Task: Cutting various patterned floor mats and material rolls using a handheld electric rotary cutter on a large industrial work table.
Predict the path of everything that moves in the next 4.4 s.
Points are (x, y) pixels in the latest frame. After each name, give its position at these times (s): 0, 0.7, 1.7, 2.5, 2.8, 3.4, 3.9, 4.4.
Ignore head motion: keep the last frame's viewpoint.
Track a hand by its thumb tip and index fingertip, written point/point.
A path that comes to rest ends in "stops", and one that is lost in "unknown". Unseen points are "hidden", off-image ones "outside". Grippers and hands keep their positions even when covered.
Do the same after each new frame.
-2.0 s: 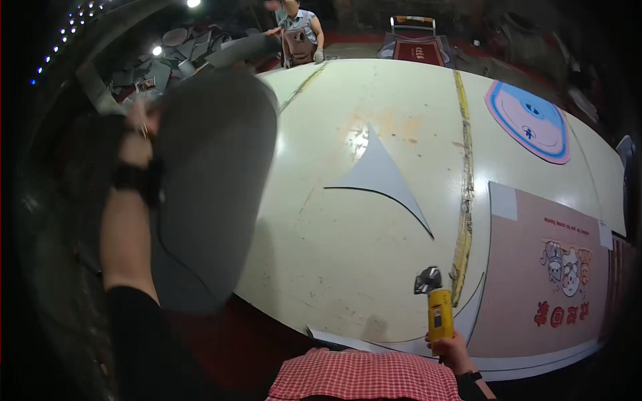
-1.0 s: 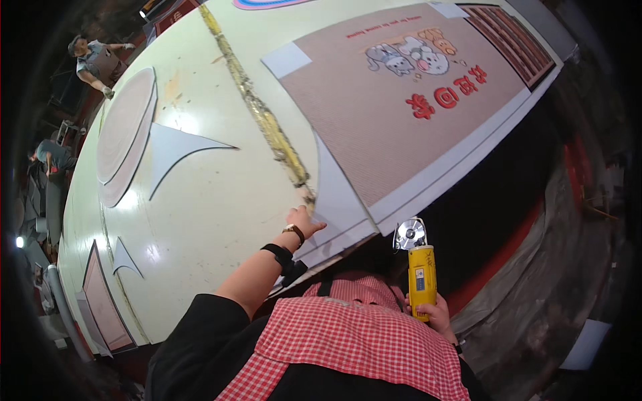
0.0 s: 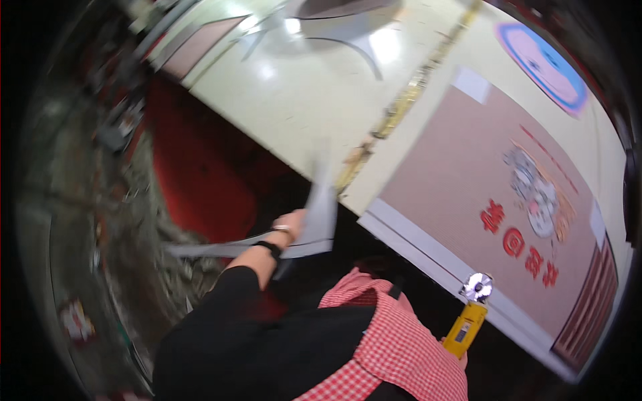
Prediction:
yellow electric rotary cutter: (466, 321) (459, 336) (508, 344) (533, 305) (541, 289) (558, 253) (567, 220) (578, 185)
left hand: (299, 222)/(301, 216) (314, 275)/(312, 264) (472, 287)/(469, 287) (471, 293)/(460, 294) (488, 276)/(485, 262) (514, 250)/(501, 222) (515, 255)/(500, 227) (518, 257)/(503, 227)
right hand: (446, 352)/(453, 337) (443, 356)/(450, 346) (497, 360)/(503, 353) (523, 321)/(525, 316) (531, 305)/(534, 301) (550, 267)/(551, 264) (560, 232)/(561, 230) (575, 193)/(573, 190)

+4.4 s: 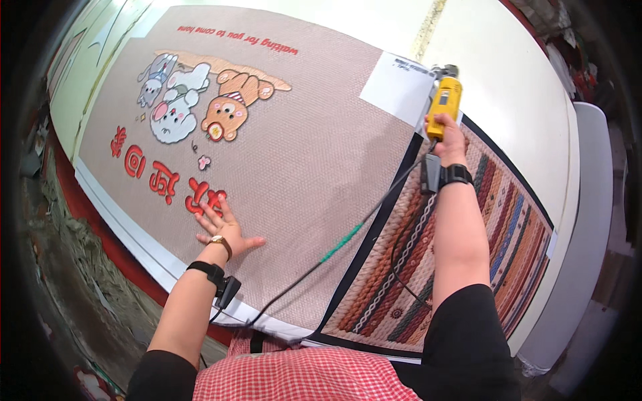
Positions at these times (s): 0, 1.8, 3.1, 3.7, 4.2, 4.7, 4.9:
yellow electric rotary cutter: (444, 100) (337, 317) (162, 229) (117, 196) (92, 168) (68, 174) (81, 201)
long white border strip: (150, 256) (215, 315) (137, 251) (106, 224) (89, 211) (94, 239) (144, 274)
left hand: (262, 246)/(218, 198) (288, 321)/(289, 317) (171, 259)/(172, 261) (133, 229)/(136, 232) (135, 233)/(139, 234) (105, 252)/(103, 254) (97, 310)/(99, 310)
right hand: (435, 116)/(434, 113) (361, 343)/(354, 321) (178, 259)/(178, 240) (124, 218)/(127, 204) (98, 185)/(101, 174) (70, 190)/(76, 182) (81, 225)/(90, 210)

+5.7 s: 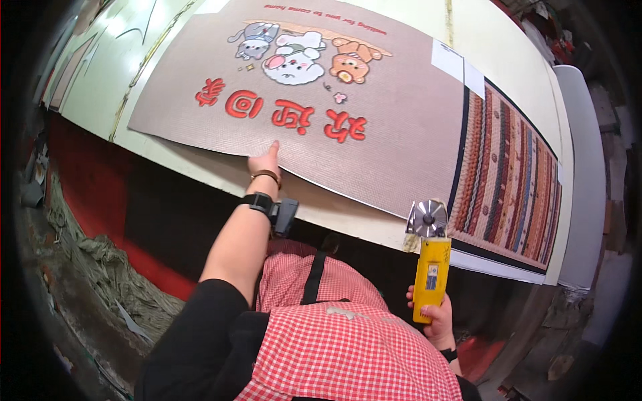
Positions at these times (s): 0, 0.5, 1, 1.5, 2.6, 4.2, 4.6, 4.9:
yellow electric rotary cutter: (431, 269) (439, 251) (437, 239) (410, 251) (390, 201) (412, 205) (397, 204) (384, 205)
pink cartoon animal welcome mat: (306, 100) (254, 140) (264, 151) (262, 166) (265, 163) (257, 201) stops
white square offcut with printed label: (447, 60) (406, 140) (400, 149) (385, 171) (385, 171) (320, 256) stops
plain white square offcut: (212, 6) hidden hidden hidden hidden hidden (268, 39) (256, 47)
left hand: (271, 145)/(258, 153) (168, 146)/(155, 133) (325, 246)/(344, 225) (288, 263)/(316, 244) (296, 261)/(319, 244) (240, 281)/(227, 280) (242, 282)/(229, 284) (243, 281)/(231, 286)
right hand: (423, 307)/(423, 279) (431, 289)/(431, 263) (436, 274)/(439, 254) (416, 281)/(422, 258) (398, 235)/(400, 214) (444, 219)/(429, 203) (431, 212)/(411, 197) unknown

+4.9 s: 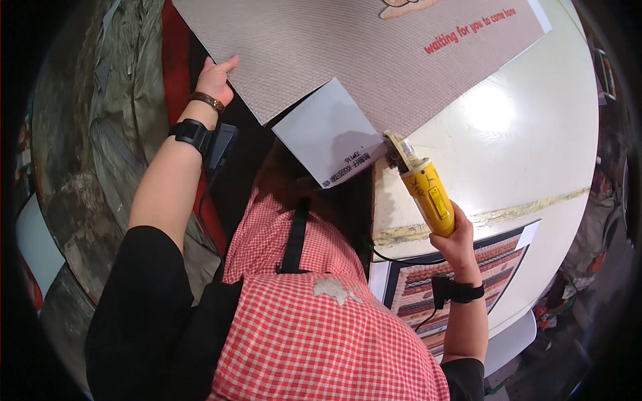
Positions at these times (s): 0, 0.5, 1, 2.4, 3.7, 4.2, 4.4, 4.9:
yellow electric rotary cutter: (422, 186) (411, 161) (395, 139) (476, 176) (480, 101) (485, 89) (495, 158) (453, 240)
pink cartoon animal welcome mat: (351, 40) (354, 31) (355, 28) outside outside outside outside outside
white square offcut with printed label: (330, 133) (328, 134) (331, 131) (322, 38) (310, 16) (310, 16) (310, 16) (316, 39)
plain white square offcut: (541, 15) outside outside (500, 56) (500, 56) (500, 56) (500, 56) (484, 75)
left hand: (238, 59)/(219, 52) (238, 61)/(226, 53) (243, 62)/(227, 57) outside (409, 53)/(416, 7) (413, 49)/(416, 7) (398, 15)/outside outside

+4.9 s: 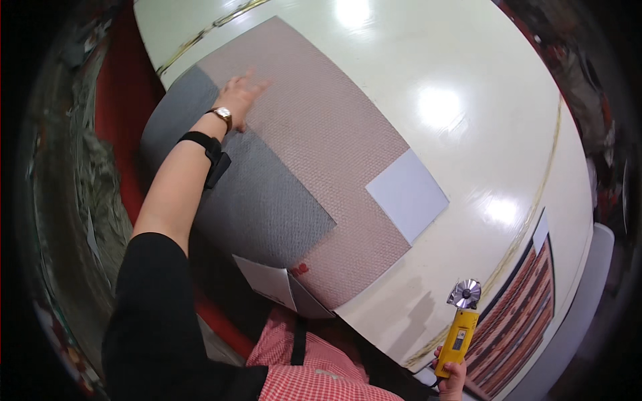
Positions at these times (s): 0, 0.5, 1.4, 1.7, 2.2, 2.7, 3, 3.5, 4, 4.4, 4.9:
yellow electric rotary cutter: (458, 334) (433, 339) (440, 360) (461, 385) (448, 390) (451, 373) (462, 341) (469, 307) (466, 297) (457, 285) (453, 278)
pink cartoon animal welcome mat: (281, 165) (286, 168) (313, 171) (383, 166) (435, 187) (386, 182) (417, 211) stops
white square offcut with printed label: (267, 281) (256, 280) (302, 250) (375, 276) (348, 211) (238, 72) hidden hidden hidden hidden hidden
plain white square offcut: (407, 195) (401, 193) (387, 171) (448, 216) (394, 273) stops
left hand: (243, 123)/(257, 81) (220, 160)/(236, 137) (299, 72)/(315, 65) (477, 114)/(472, 112) (357, 289)/(343, 292) (185, 90)/(175, 109) (307, 233)/(282, 195) (371, 304)/(341, 259) stops
right hand: (448, 364)/(449, 345) (421, 371)/(422, 350) (422, 387)/(427, 368) outside/(446, 387) outside/(438, 393) (438, 396)/(443, 378) (457, 369)/(463, 352) (477, 332)/(478, 312) (474, 322)/(475, 301) (467, 313)/(467, 290) (462, 307)/(462, 284)

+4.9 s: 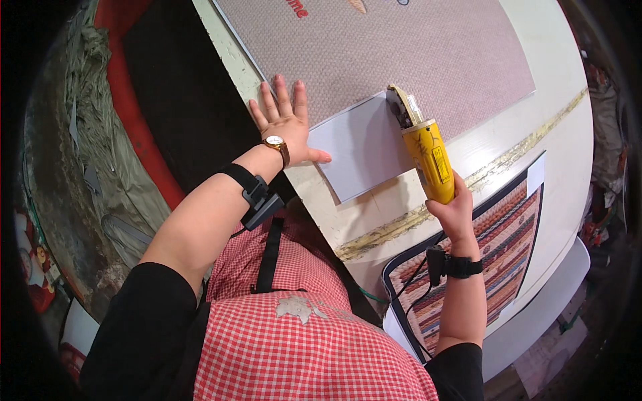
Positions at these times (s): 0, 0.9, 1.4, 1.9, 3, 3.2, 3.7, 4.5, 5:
yellow electric rotary cutter: (427, 155) (431, 182) (413, 285) (427, 211) (440, 164) (439, 157) (408, 200) (378, 336) (416, 288)
pink cartoon animal welcome mat: (386, 45) (386, 45) (386, 45) (339, 39) outside outside outside outside (336, 20)
plain white square offcut: (362, 146) (362, 146) (379, 144) (325, 197) (123, 222) (101, 225) (79, 239) hidden hidden
right hand: (432, 200)/(438, 169) (426, 230)/(428, 206) (391, 314)/(399, 292) (406, 243)/(407, 219) (371, 129)/(403, 108) (409, 181)/(438, 185) (401, 221)/(394, 219) (362, 339)/(362, 329) (396, 308)/(394, 295)

